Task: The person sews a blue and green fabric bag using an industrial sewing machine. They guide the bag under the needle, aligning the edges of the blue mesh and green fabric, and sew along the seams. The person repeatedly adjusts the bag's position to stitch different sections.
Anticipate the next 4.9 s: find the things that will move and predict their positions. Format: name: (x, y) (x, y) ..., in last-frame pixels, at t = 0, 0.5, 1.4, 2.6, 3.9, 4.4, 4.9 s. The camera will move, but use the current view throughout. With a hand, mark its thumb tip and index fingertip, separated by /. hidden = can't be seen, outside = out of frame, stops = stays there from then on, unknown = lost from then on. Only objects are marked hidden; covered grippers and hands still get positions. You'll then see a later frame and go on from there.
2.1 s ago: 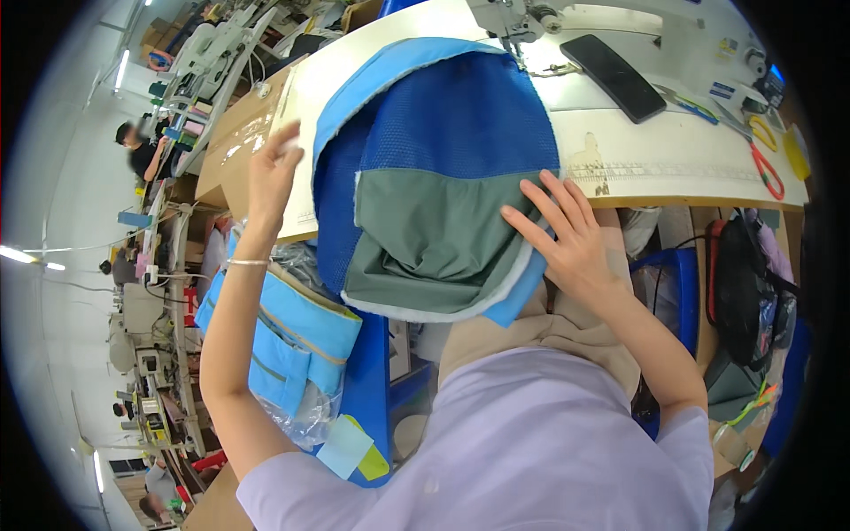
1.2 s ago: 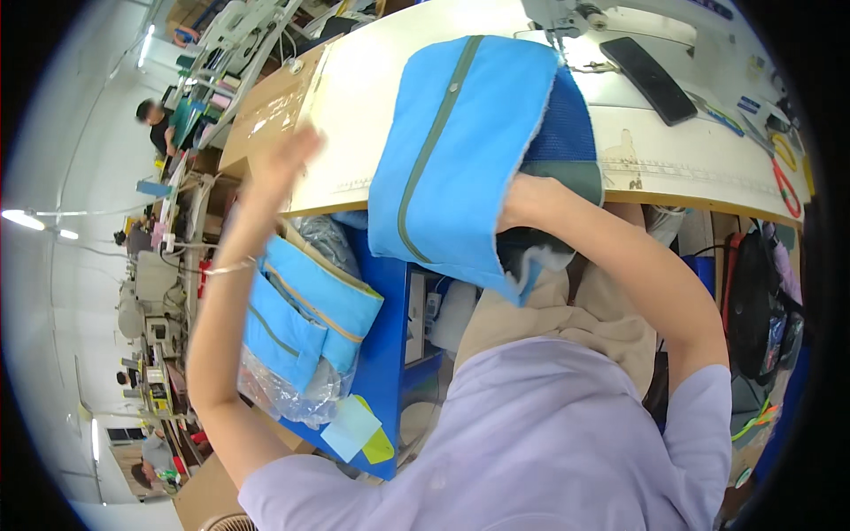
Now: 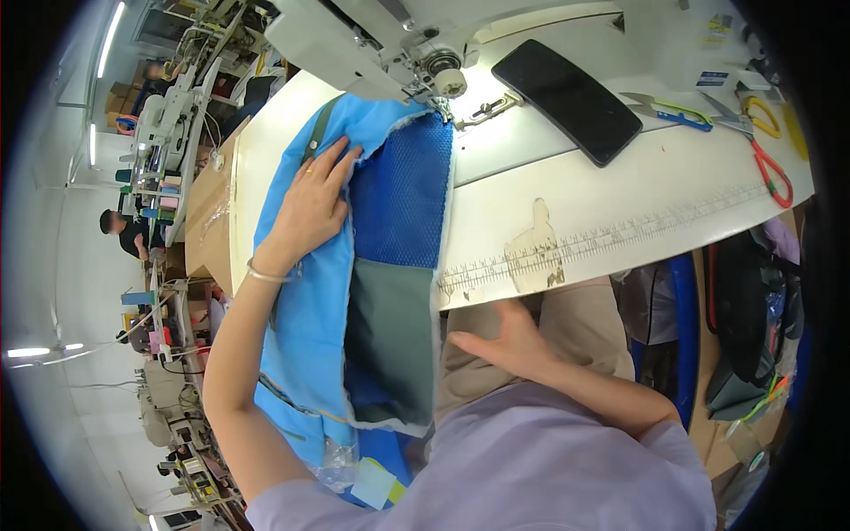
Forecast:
blue and green fabric bag: (356, 259) (383, 242) (383, 247) (380, 218) (381, 229) (388, 228) (393, 226)
left hand: (333, 191)/(353, 145) (442, 216)/(442, 182) (425, 211)/(422, 193) (449, 229)/(448, 210) (460, 197)/(476, 165) (449, 155)/(462, 135) (437, 170)/(457, 145)
right hand: (456, 328)/(466, 287) (413, 402)/(428, 387) (476, 383)/(501, 366) (504, 219)/(483, 181) (513, 241)/(490, 216) (515, 226)/(504, 198) (499, 289)/(483, 267)

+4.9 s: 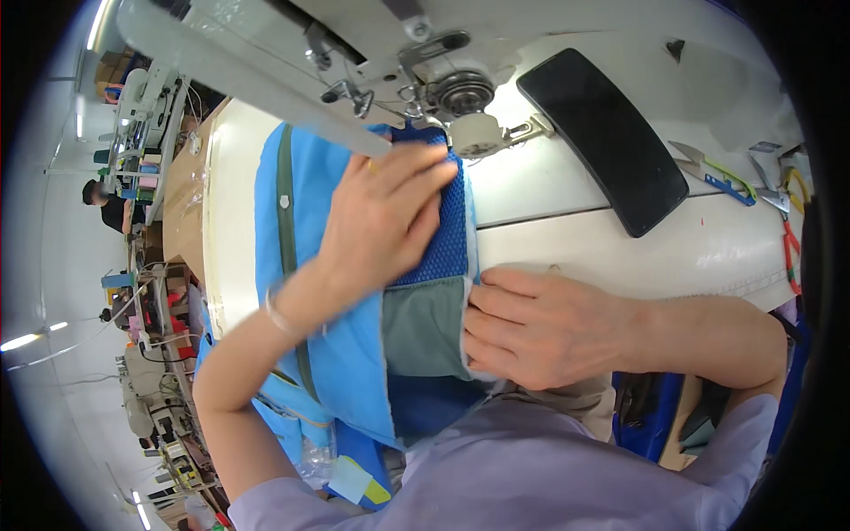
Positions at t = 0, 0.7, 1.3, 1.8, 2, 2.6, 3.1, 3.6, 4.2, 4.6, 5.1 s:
blue and green fabric bag: (368, 272) (357, 273) (361, 250) (358, 237) (347, 233) (344, 251) (343, 241) (349, 237) (347, 237) (348, 233) (355, 259)
left hand: (425, 196)/(452, 169) (424, 278)/(452, 245) (432, 277)/(473, 248) (427, 193)/(466, 165) (425, 186)/(459, 162) (429, 215)/(445, 171) (432, 211)/(453, 165) (438, 203)/(456, 160) (431, 203)/(455, 161) (423, 198)/(452, 159) (410, 258)/(465, 223)
right hand: (486, 353)/(471, 327) (502, 346)/(484, 324) (512, 337)/(494, 316) (512, 276)/(498, 254) (510, 309)/(494, 290) (495, 340)/(479, 321) (487, 345)/(487, 318) (498, 329)/(493, 304) (499, 324)/(498, 303) (501, 312)/(498, 292) (502, 362)/(500, 354)

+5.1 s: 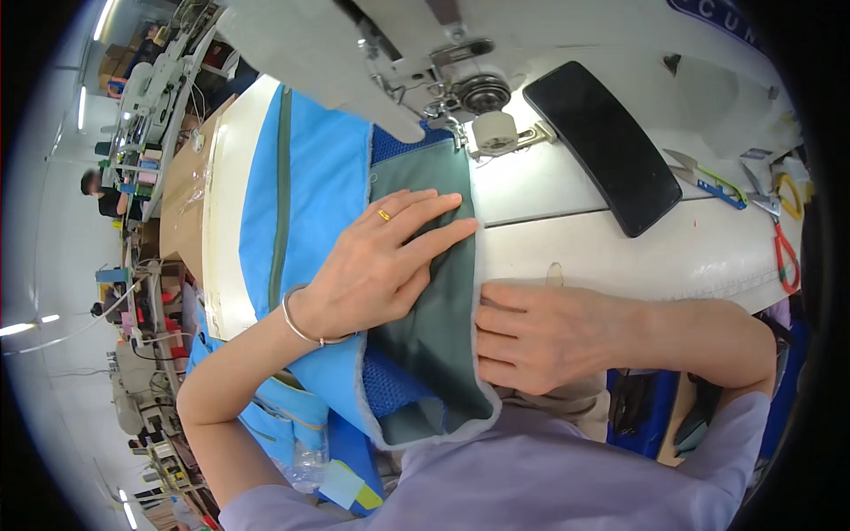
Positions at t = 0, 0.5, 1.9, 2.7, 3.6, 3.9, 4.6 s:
left hand: (416, 254)/(471, 221) (442, 217)/(454, 218) (423, 227)/(452, 194) (422, 270)/(466, 239) (421, 264)/(442, 232) (431, 261)/(422, 249) (445, 258)/(474, 232)
right hand: (503, 357)/(502, 349) (502, 361)/(504, 349) (501, 352)/(495, 340) (511, 330)/(505, 312) (492, 333)/(470, 293) (493, 330)/(467, 288) (501, 334)/(492, 298)

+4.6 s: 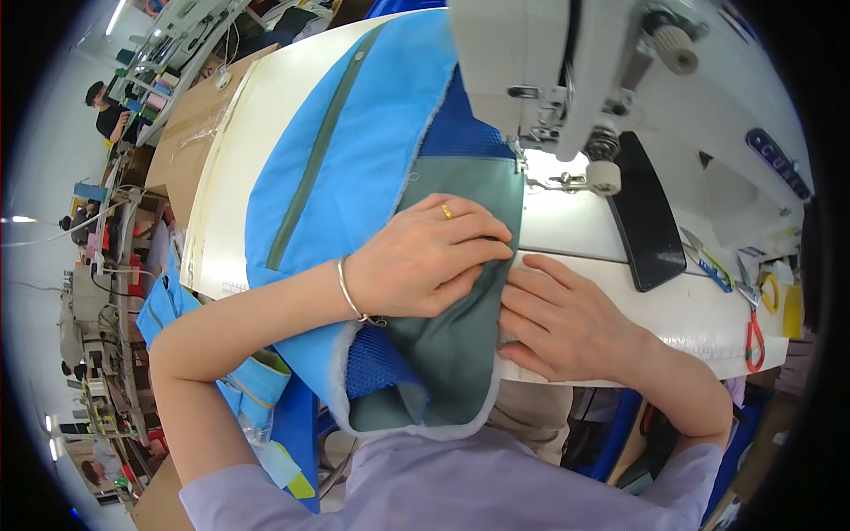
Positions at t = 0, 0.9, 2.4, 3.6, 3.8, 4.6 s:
blue and green fabric bag: (382, 228) (385, 225) (382, 243) (395, 271) (382, 269) (391, 267)
left hand: (469, 269)/(506, 252) (257, 145)/(259, 154) (394, 125)/(386, 114) (491, 252)/(506, 208) (436, 289)/(467, 247) (432, 280)/(478, 271)
right hand: (502, 352)/(506, 316) (550, 284)/(547, 247) (460, 353)/(455, 330) (391, 427)/(419, 428) (404, 428)/(422, 434) (455, 371)/(460, 343)

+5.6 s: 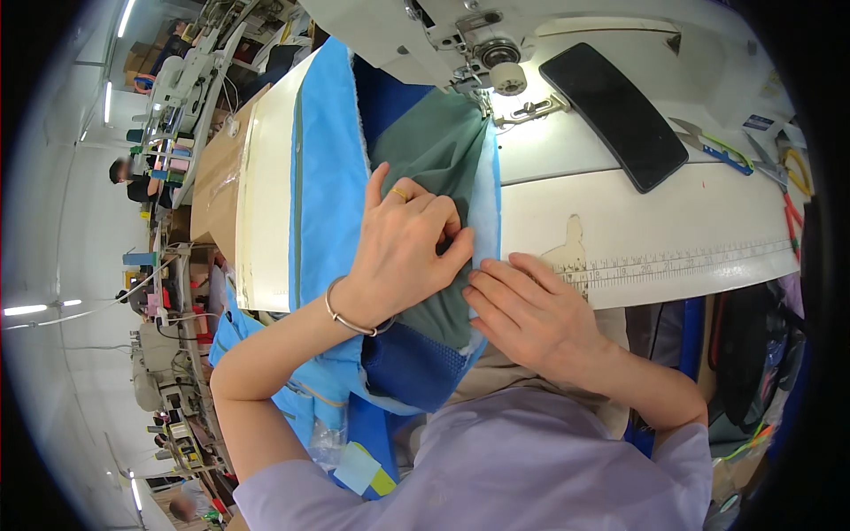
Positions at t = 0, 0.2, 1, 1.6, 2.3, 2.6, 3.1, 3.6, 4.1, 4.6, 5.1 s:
blue and green fabric bag: (393, 228) (393, 228) (393, 225) (391, 223) (390, 220) (391, 220) (388, 219) (392, 210) (391, 195) (397, 210) (389, 243)
left hand: (463, 233)/(442, 238) (457, 242)/(434, 245) (472, 203)/(442, 210) (464, 222)/(435, 225) (481, 257)/(472, 250) (480, 253)/(474, 247) (461, 248)/(494, 225) (482, 260)/(509, 228) (473, 190)/(501, 164) (432, 365)/(454, 330) (437, 461)/(454, 468)
right hand: (484, 317)/(479, 290) (483, 320)/(478, 293) (484, 319)/(482, 294) (486, 320)/(481, 293) (498, 326)/(486, 301) (499, 328)/(489, 303) (499, 327)/(485, 298) (526, 338)/(509, 316) (525, 260)/(505, 248) (526, 342)/(501, 311) (485, 397)/(467, 377)

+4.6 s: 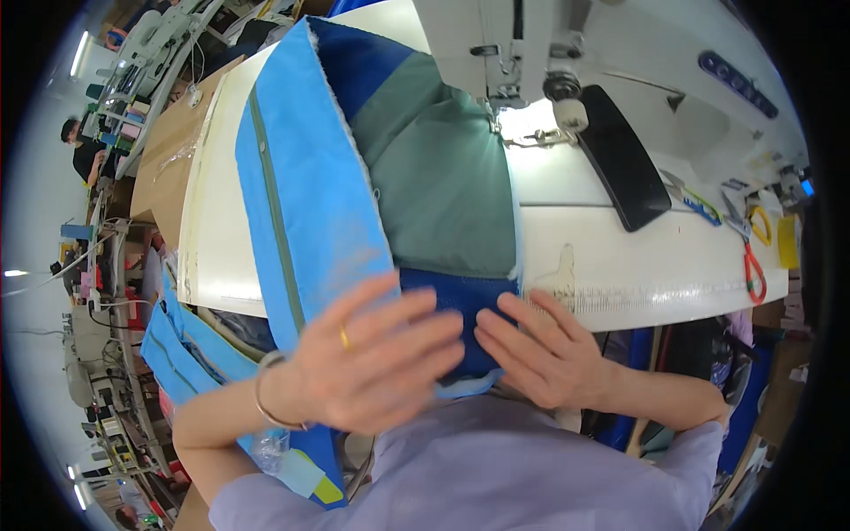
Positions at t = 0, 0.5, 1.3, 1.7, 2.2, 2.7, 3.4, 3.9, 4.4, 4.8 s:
blue and green fabric bag: (381, 212) (376, 248) (351, 275) (332, 260) (351, 257) (391, 228) (403, 249) (397, 244) (392, 237) (379, 225)
left hand: (422, 383)/(449, 347) (416, 477)/(436, 483) (283, 330)/(301, 330) (184, 293)/(196, 289) (256, 126)/(269, 142) (387, 62)/(373, 75) (474, 159)/(492, 170) (454, 246)/(471, 246) (432, 239)/(489, 209) (447, 236)/(493, 212)
right hand: (505, 358)/(485, 327) (462, 411)/(447, 393) (448, 437)/(446, 434) (413, 406)/(421, 399) (427, 410)/(429, 409) (425, 428)/(433, 424) (430, 477)/(438, 468) (429, 469)/(436, 459) (442, 439)/(450, 432) (443, 438)/(453, 432)

